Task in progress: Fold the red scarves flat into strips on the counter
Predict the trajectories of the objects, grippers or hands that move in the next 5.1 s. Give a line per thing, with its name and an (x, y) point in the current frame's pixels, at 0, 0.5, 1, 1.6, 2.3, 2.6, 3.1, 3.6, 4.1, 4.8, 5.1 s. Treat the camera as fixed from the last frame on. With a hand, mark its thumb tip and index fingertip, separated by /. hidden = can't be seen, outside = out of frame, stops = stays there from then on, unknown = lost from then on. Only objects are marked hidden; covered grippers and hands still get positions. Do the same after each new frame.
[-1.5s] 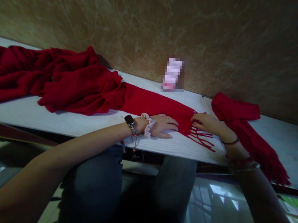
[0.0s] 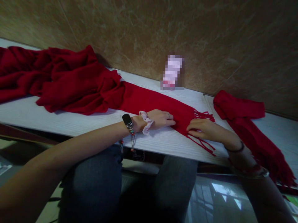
left hand: (174, 124)/(174, 127) (173, 125)/(171, 126) (176, 134)/(179, 127) (172, 135)/(174, 129) (167, 134)/(168, 130) (172, 136)/(175, 129) (169, 132)/(169, 127) (172, 132)/(176, 124) (171, 132)/(175, 123) (171, 132)/(175, 122) (160, 114)/(160, 105)
right hand: (189, 132)/(186, 134) (189, 136)/(187, 140) (190, 138)/(191, 142) (187, 127)/(186, 129) (191, 110)/(186, 105) (181, 114)/(176, 107) (198, 123)/(194, 123) (193, 132)/(190, 134) (213, 127)/(210, 128) (193, 114)/(190, 112) (175, 117)/(173, 107)

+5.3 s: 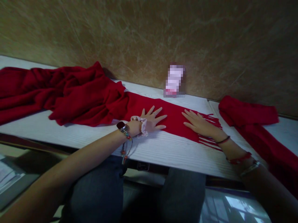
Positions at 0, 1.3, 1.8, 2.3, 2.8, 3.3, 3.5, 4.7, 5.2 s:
red fringed scarf: (168, 116) (162, 116) (161, 114) (159, 115) (160, 115) (164, 112) (164, 112) (166, 114) (166, 114)
left hand: (164, 124)/(165, 114) (131, 115)/(139, 117) (113, 111)/(124, 112) (108, 118)/(119, 115) (149, 131)/(155, 127) (151, 126)/(158, 125) (155, 119)/(162, 119) (158, 124)/(159, 124) (152, 117)/(158, 115)
right hand: (184, 124)/(181, 113) (182, 118)/(178, 113) (171, 127)/(165, 117) (172, 129)/(165, 119) (174, 133)/(170, 129) (179, 132)/(172, 127) (176, 128)/(173, 123) (182, 126)/(179, 127) (183, 128)/(180, 131)

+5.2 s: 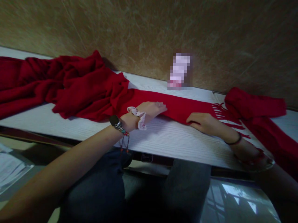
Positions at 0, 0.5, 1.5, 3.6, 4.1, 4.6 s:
red fringed scarf: (171, 107) (171, 107) (171, 113) (168, 107) stops
left hand: (157, 110)/(163, 108) (169, 120)/(173, 116) (158, 110)/(159, 102) unknown
right hand: (190, 121)/(186, 124) (190, 129)/(187, 131) (192, 113)/(191, 104) (154, 128)/(149, 117) (154, 125)/(150, 112) (158, 119)/(156, 118)

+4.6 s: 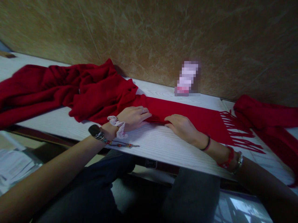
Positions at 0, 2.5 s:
left hand: (149, 120)/(151, 118) (157, 123)/(157, 124)
right hand: (166, 125)/(164, 123) (171, 127)/(172, 130)

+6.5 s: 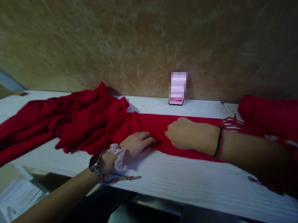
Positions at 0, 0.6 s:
left hand: (148, 146)/(154, 143) (150, 148)/(158, 138)
right hand: (169, 135)/(169, 137) (166, 148)/(162, 136)

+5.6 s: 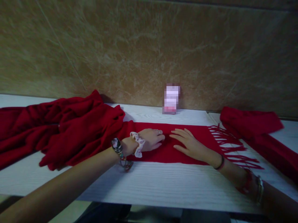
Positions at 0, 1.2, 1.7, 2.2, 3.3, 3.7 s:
left hand: (159, 145)/(160, 140) (154, 137)/(154, 126) unknown
right hand: (174, 147)/(169, 137) (185, 133)/(183, 125) (176, 141)/(174, 130) (169, 134)/(168, 124) (180, 142)/(174, 132) (158, 149)/(154, 135)

